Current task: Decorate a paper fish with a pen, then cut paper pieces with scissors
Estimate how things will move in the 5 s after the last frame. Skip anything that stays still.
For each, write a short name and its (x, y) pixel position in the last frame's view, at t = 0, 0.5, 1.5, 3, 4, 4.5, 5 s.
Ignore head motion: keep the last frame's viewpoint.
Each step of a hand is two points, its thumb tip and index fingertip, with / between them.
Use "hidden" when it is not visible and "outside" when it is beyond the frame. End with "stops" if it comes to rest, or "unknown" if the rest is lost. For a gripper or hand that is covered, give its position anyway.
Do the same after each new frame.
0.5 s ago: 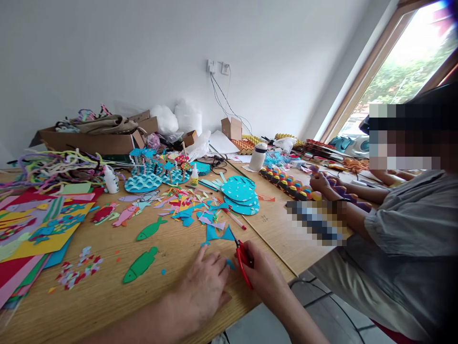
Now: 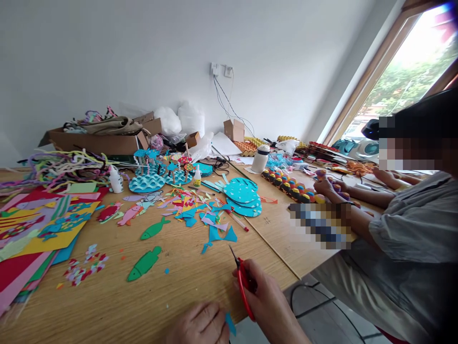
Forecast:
red-handled scissors: (243, 283) (240, 282) (219, 261) (218, 306) (217, 264) (216, 285) (213, 300)
small blue paper piece: (230, 324) (220, 306) (197, 266) (200, 262) (202, 267) (189, 253) (191, 250)
left hand: (222, 328)/(228, 328) (210, 317)/(220, 329) (197, 263)/(191, 273) (202, 261)/(196, 269) (206, 270)/(203, 281) (191, 256)/(189, 263) (194, 252)/(190, 260)
right hand: (239, 282)/(238, 281) (230, 278)/(233, 279) (201, 260)/(212, 254) (207, 290)/(217, 309) (198, 267)/(211, 262) (201, 271)/(207, 280) (201, 286)/(210, 297)

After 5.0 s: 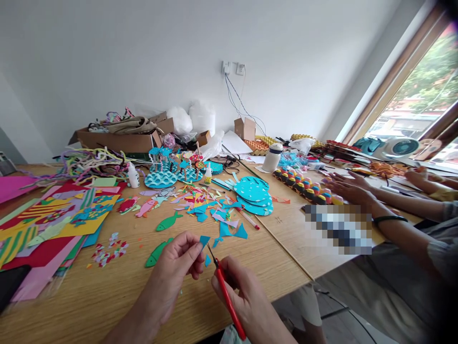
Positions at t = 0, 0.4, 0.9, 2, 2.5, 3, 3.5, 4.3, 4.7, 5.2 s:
red-handled scissors: (225, 290) (229, 300) (236, 306) (255, 282) (230, 283) (226, 282) (228, 285) (229, 289) stops
small blue paper piece: (204, 241) (212, 251) (219, 257) (229, 245) (212, 238) (212, 240) (212, 242) (211, 246) (210, 247) (212, 249)
left hand: (207, 244)/(203, 251) (213, 254)/(209, 261) (220, 260)/(216, 265) (229, 247)/(229, 250) (215, 239)/(211, 240) (216, 240)/(214, 241) (217, 244)/(216, 248) (215, 245)/(212, 249) (214, 246)/(212, 248) (216, 251)/(214, 257)
right hand: (213, 276)/(222, 287) (219, 286)/(229, 301) (225, 290)/(235, 306) (253, 275)/(257, 284) (220, 267)/(229, 280) (213, 262)/(224, 276) (216, 265)/(228, 281) (218, 273)/(230, 286) stops

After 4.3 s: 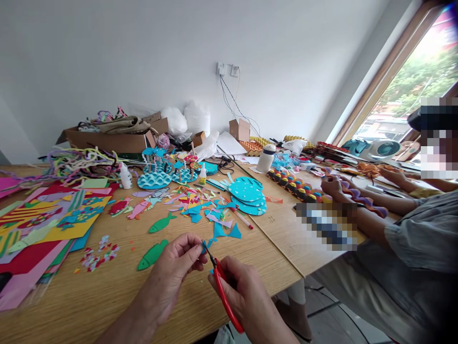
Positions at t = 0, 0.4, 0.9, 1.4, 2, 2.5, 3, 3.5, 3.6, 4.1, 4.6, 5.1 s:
red-handled scissors: (222, 289) (221, 290) (220, 289) (222, 290) (230, 262) (226, 251) (225, 286) stops
left hand: (208, 245)/(205, 249) (207, 246)/(205, 248) (209, 251)/(207, 257) (208, 248)/(205, 253) (213, 250)/(209, 250) (216, 253)/(213, 255) (209, 241)/(206, 245) (213, 245)/(210, 250) (214, 246)/(210, 250) (213, 248)/(209, 252) (209, 247)/(208, 252) (210, 251)/(210, 257)
right hand: (211, 273)/(223, 286) (209, 272)/(222, 288) (209, 272)/(221, 287) (212, 274)/(224, 289) (218, 261)/(227, 263) (215, 250)/(219, 247) (213, 268)/(222, 278) (209, 268)/(220, 281) (210, 268)/(221, 282) (213, 272)/(226, 287) (211, 274)/(225, 288) (207, 273)/(222, 286)

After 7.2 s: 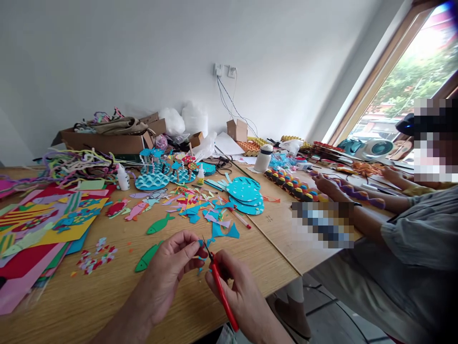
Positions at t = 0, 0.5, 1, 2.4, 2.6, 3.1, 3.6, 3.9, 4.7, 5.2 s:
red-handled scissors: (220, 285) (217, 287) (218, 285) (214, 247) (211, 251) (213, 248) (209, 248) (205, 283) (198, 281) (203, 286)
small blue paper piece: (201, 243) (202, 248) (202, 248) (200, 248) (198, 251) (197, 249) (194, 249) (187, 239) (192, 239) (193, 242)
left hand: (204, 242)/(201, 247) (205, 246)/(203, 251) (206, 247)/(203, 252) (201, 249)/(199, 253) (203, 250)/(197, 257) (200, 250)/(195, 257) (199, 247)/(195, 258) (191, 239)/(190, 244) (194, 241)/(191, 244) (195, 243)/(195, 247)
right hand: (208, 272)/(218, 280) (206, 270)/(217, 282) (207, 272)/(219, 284) (199, 251)/(208, 243) (198, 254)/(207, 248) (195, 249)/(207, 243) (198, 250)/(206, 249) (195, 269)/(201, 277) (190, 262)/(199, 277) (194, 267)/(204, 282)

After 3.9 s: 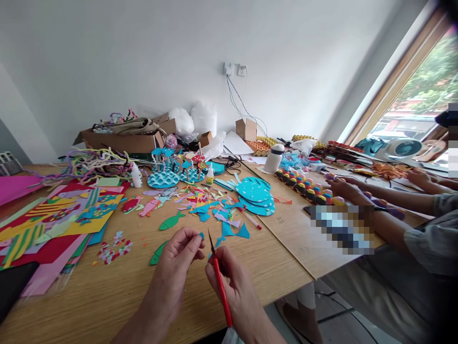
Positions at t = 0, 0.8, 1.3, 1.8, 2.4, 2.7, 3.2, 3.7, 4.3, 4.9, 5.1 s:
red-handled scissors: (219, 280) (212, 278) (216, 282) (218, 286) (220, 288) (220, 290) (237, 272) (253, 263) (256, 255) stops
small blue paper piece: (201, 236) (205, 237) (206, 240) (205, 243) (205, 244) (205, 245) (197, 242) (186, 237) (184, 246) hidden hidden
left hand: (205, 236)/(203, 241) (208, 239)/(204, 241) (208, 240)/(208, 244) (206, 243)/(205, 247) (206, 243)/(206, 245) (206, 245)/(205, 246) (200, 241)/(197, 240) (189, 236)/(186, 236) (188, 246)/(186, 246) (170, 258)/(173, 261) (168, 266)/(177, 272)
right hand: (208, 265)/(214, 274) (203, 259)/(212, 274) (206, 263)/(216, 279) (208, 270)/(220, 284) (210, 271)/(224, 287) (211, 274)/(225, 289) (230, 261)/(237, 273) (257, 261)/(256, 266) (195, 246)/(191, 249) (189, 254)/(184, 259) (187, 256)/(183, 259)

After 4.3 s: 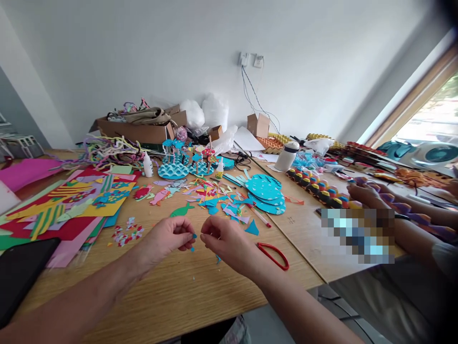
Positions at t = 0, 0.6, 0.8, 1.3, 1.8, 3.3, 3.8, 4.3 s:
left hand: (199, 237)/(196, 236) (180, 247)/(183, 250) (178, 254)/(186, 261) (182, 258)/(196, 263) (209, 234)/(216, 239) unknown
right hand: (205, 238)/(201, 240) (198, 245)/(193, 249) (196, 246)/(191, 249) (221, 235)/(218, 238) (222, 247)/(217, 247) (224, 248)/(221, 251) (224, 248)/(219, 249) (224, 246)/(219, 247)

